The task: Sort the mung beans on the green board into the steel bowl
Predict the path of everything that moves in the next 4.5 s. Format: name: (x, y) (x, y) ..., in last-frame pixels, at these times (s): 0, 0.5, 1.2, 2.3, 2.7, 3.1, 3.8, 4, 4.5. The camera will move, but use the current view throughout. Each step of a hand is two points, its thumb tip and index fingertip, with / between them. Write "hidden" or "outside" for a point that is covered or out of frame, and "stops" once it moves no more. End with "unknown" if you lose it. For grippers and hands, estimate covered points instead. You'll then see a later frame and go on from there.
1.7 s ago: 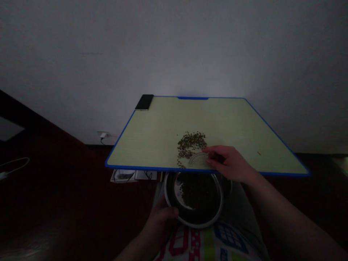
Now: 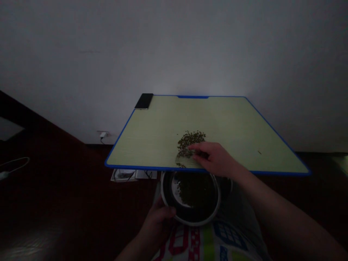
clear plastic protractor: (186, 156) (184, 159) (183, 163) (184, 161) (184, 162) (183, 158) (183, 165) (198, 159) (212, 153)
right hand: (195, 156)/(187, 149) (194, 158)/(184, 151) (194, 159)/(184, 152) (195, 159)/(185, 152) (195, 160)/(185, 153) (193, 157)/(184, 149) (194, 162)/(184, 157) (209, 159)/(201, 152) (221, 155)/(216, 147)

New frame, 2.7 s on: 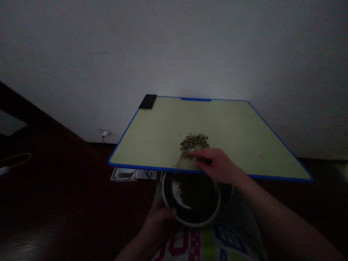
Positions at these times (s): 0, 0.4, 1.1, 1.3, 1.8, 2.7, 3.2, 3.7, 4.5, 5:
clear plastic protractor: (186, 163) (186, 159) (186, 166) (201, 161) (214, 155) (208, 151) (208, 156) (207, 158) (206, 149) (205, 157)
right hand: (197, 162)/(188, 155) (196, 159)/(187, 151) (196, 164)/(187, 159) (211, 161)/(203, 154) (223, 158)/(218, 150) (216, 152)/(209, 144) (218, 157)/(210, 149) (217, 159)/(210, 151) (214, 152)/(207, 145) (215, 157)/(207, 149)

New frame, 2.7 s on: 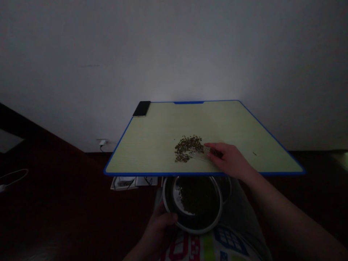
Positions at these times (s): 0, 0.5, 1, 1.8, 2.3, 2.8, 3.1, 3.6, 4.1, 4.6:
clear plastic protractor: (202, 152) (202, 158) (202, 159) (200, 151) (200, 158) (196, 156) (196, 160) (193, 163) (197, 167) (199, 159)
right hand: (210, 153)/(203, 146) (212, 158)/(204, 151) (211, 160)/(204, 152) (208, 153)/(201, 146) (209, 158)/(201, 151) (205, 157)/(197, 150) (205, 159)/(197, 152) (203, 163)/(193, 156) (206, 166)/(197, 158) (206, 160)/(200, 152)

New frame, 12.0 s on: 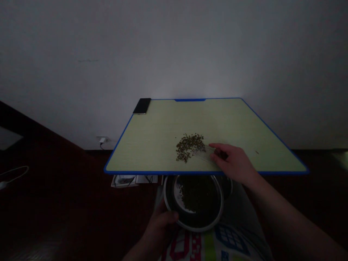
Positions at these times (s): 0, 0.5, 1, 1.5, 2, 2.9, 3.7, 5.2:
clear plastic protractor: (205, 152) (205, 151) (203, 153) (202, 151) (200, 155) (197, 154) (199, 152) (196, 155)
right hand: (213, 154)/(207, 146) (212, 153)/(207, 146) (211, 156)/(205, 149) (208, 155)/(202, 147) (208, 157)/(200, 150) (205, 156)/(197, 148) (207, 155)/(200, 147) (204, 156)/(196, 149)

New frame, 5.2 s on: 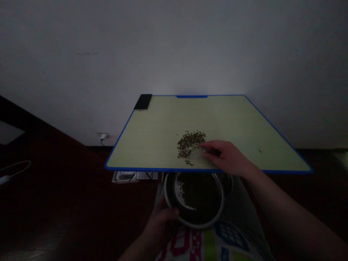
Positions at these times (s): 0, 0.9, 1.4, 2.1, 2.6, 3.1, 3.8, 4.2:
clear plastic protractor: (198, 153) (196, 156) (196, 155) (196, 156) (195, 156) (195, 154) (194, 155) (190, 159)
right hand: (206, 154)/(198, 146) (206, 157)/(198, 150) (207, 156)/(199, 149) (207, 156)/(198, 150) (206, 156)/(197, 149) (205, 156)/(197, 148) (204, 157)/(196, 149) (199, 158)/(190, 151)

